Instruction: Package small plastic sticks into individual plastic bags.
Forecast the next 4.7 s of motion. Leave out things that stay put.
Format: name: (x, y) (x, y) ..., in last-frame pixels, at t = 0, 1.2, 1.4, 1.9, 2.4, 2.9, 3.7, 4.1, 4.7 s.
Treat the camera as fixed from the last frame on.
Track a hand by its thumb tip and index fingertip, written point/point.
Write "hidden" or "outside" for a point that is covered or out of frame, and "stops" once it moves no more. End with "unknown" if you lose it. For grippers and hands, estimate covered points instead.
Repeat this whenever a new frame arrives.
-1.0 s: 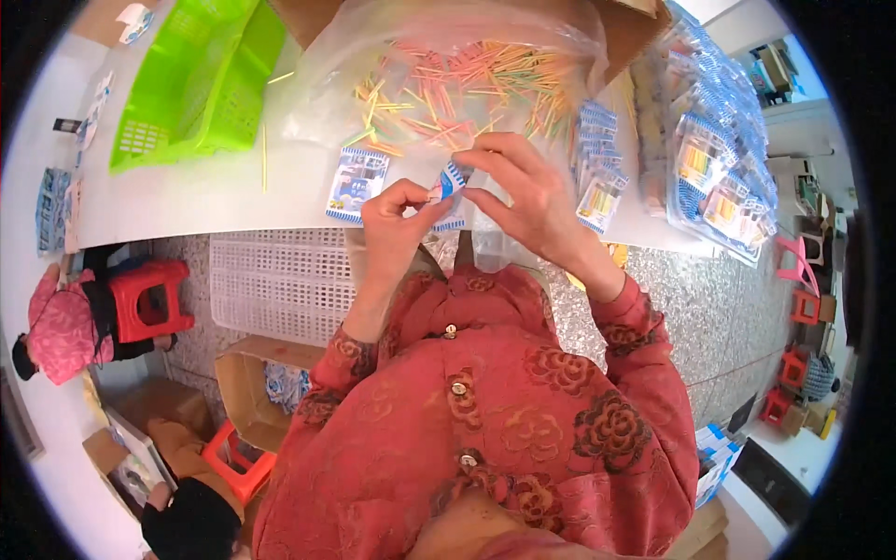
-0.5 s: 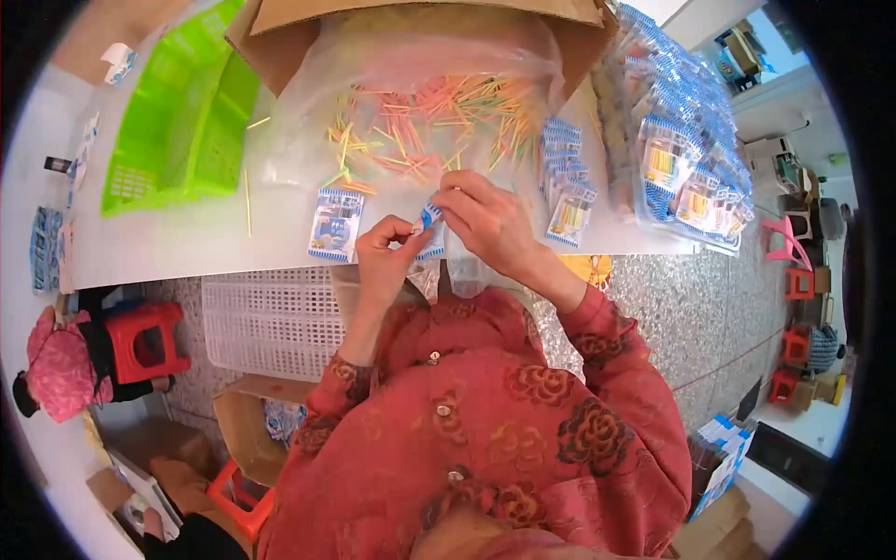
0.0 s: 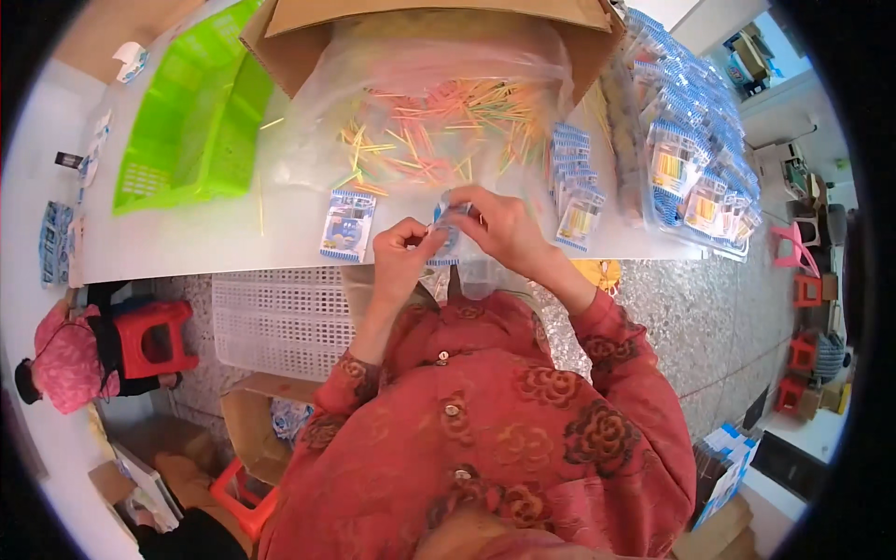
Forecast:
small blue-and-white plastic bag: (444, 235) (427, 193) (432, 188) stops
bunch of pink plastic sticks: hidden hidden hidden hidden hidden hidden hidden (462, 145) (480, 145)
left hand: (437, 235)/(430, 242) (427, 196)/(420, 197) (429, 194)/(422, 197) (431, 196)/(423, 199) stops
right hand: (456, 221)/(454, 205) (435, 183)/(433, 176) (444, 151)/(441, 145) (448, 92)/(447, 86) (428, 110)/(435, 103) (402, 101)/(408, 80) (445, 101)/(456, 102) (449, 153)/(456, 147) (451, 156)/(453, 150)

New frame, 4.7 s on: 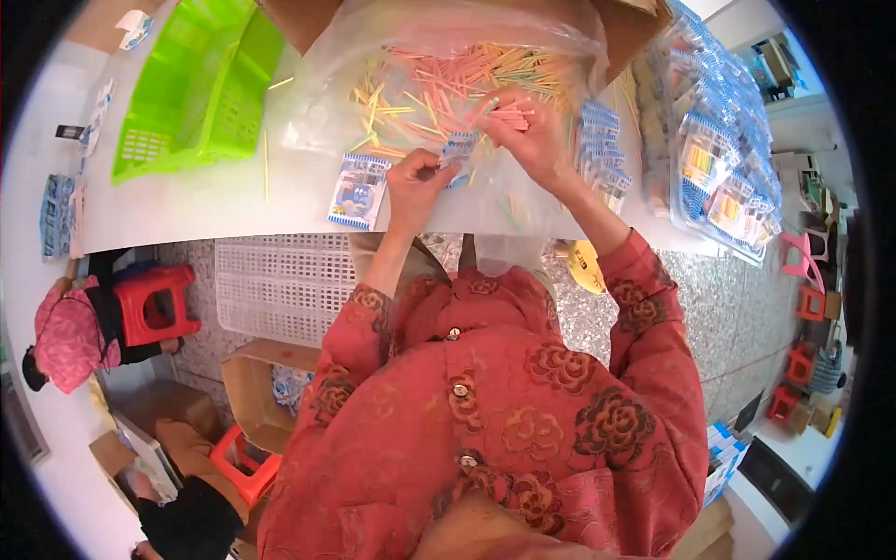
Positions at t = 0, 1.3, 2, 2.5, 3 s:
small blue-and-white plastic bag: (456, 155) (458, 155) (467, 149) (571, 200) (596, 190)
bunch of pink plastic sticks: (510, 115) (461, 127) (467, 158) (567, 204) (594, 191)
left hand: (453, 168)/(443, 170) (457, 169)/(453, 164) (451, 156)/(456, 147) (500, 191)/(505, 185) (451, 186)/(456, 180)
right hand: (477, 124)/(480, 117) (466, 122)/(456, 114) (488, 141)/(484, 144) (568, 204)/(561, 186) (600, 191)/(600, 186)

